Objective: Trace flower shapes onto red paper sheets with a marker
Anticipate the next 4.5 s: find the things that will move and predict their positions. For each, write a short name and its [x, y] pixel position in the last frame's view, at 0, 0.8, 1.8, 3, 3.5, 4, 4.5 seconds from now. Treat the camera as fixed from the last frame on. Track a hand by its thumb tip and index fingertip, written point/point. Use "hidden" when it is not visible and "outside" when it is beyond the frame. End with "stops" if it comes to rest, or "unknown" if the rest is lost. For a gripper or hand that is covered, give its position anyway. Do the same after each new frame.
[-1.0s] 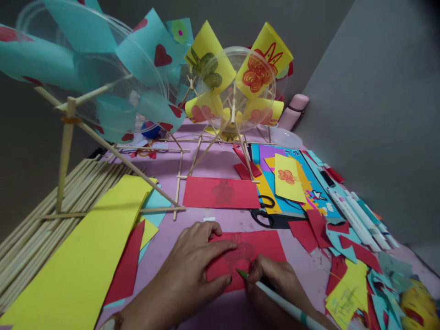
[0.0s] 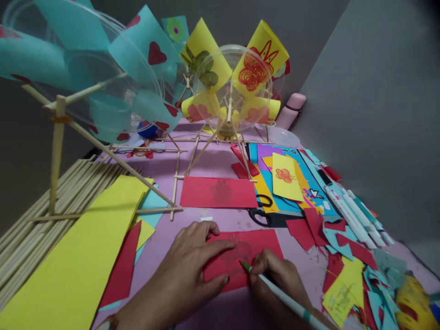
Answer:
white marker with green tip: [280, 293] [280, 294] [283, 298] [275, 298] [274, 300] [277, 298] [280, 295]
right hand: [254, 275]/[261, 285] [256, 274]/[257, 285] [254, 279]/[262, 290] [252, 273]/[254, 286] [248, 275]/[253, 290] [253, 275]/[256, 292] [252, 275]/[258, 285]

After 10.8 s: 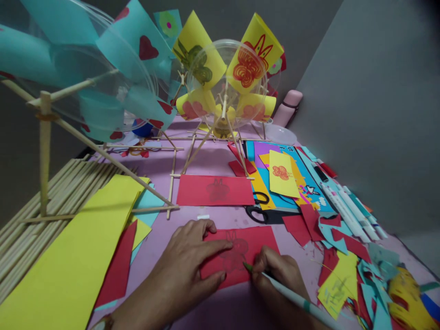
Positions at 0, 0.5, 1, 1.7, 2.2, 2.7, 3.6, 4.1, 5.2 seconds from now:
white marker with green tip: [285, 291] [284, 295] [283, 296] [270, 293] [273, 292] [304, 278] [285, 256] [275, 252] [334, 271]
left hand: [217, 270]/[234, 245] [218, 272]/[234, 245] [218, 271]/[234, 244] [218, 271]/[234, 245] [218, 271]/[234, 244] [216, 271]/[219, 235] [213, 267]/[214, 229] [213, 263]/[213, 227] [208, 230]/[209, 235]
right hand: [259, 273]/[261, 283] [257, 279]/[261, 287] [253, 277]/[260, 288] [243, 272]/[250, 285] [245, 272]/[251, 282] [263, 255]/[271, 262] [271, 235]/[271, 233] [263, 243]/[267, 235] [301, 237]/[304, 237]

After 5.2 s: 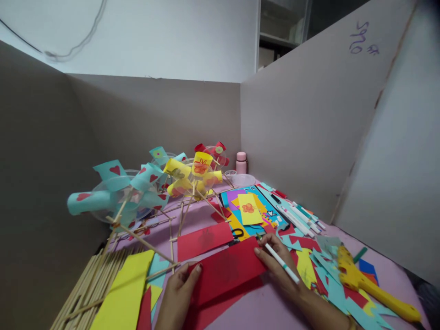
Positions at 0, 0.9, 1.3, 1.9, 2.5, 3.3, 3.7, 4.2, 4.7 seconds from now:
white marker with green tip: [279, 260] [278, 272] [277, 268] [277, 269] [273, 264] [251, 291] stops
red paper sheet with drawing: [228, 270] [225, 276] [226, 272] [227, 280] [227, 291] stops
left hand: [202, 262]/[207, 271] [191, 261]/[195, 271] [192, 261]/[195, 271] [203, 273]/[200, 275] [221, 309]/[220, 281] [222, 314]/[220, 283] stops
right hand: [256, 246]/[262, 247] [256, 256]/[259, 261] [256, 253]/[260, 257] [257, 256]/[260, 259] [249, 253]/[250, 258] [234, 287]/[236, 290] [234, 287]/[235, 290] [235, 287]/[235, 290] [237, 288]/[239, 289]

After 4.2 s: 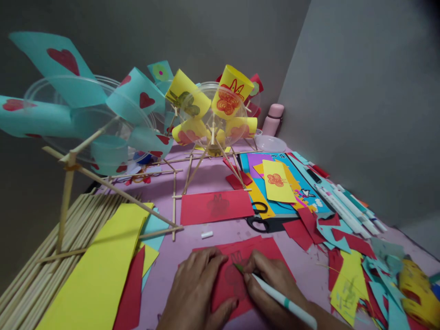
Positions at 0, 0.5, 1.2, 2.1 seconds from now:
white marker with green tip: [274, 293] [277, 292] [287, 288] [324, 301]
left hand: [226, 294]/[228, 260] [226, 294]/[228, 259] [227, 293]/[228, 259] [220, 299]/[219, 247]
right hand: [250, 276]/[249, 281] [252, 276]/[255, 280] [253, 271]/[258, 277] [296, 270]/[288, 261]

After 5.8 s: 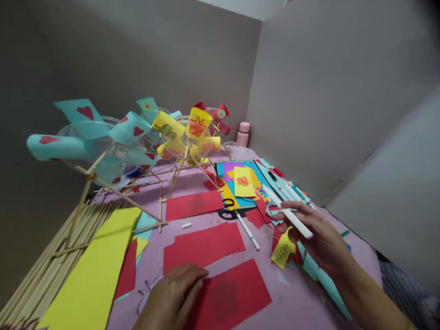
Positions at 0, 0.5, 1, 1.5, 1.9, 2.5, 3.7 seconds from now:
red paper sheet with drawing: [227, 298] [223, 306] [218, 316] stops
white marker with purple tip: [287, 212] [267, 285] [260, 304] [276, 311] [277, 314] [275, 316] [270, 316]
right hand: [289, 211]/[280, 207] [251, 272]/[255, 284] [237, 292]/[236, 281] [235, 300]/[243, 309] [241, 304]/[246, 311] [239, 307]/[242, 313] [234, 307]/[240, 313]

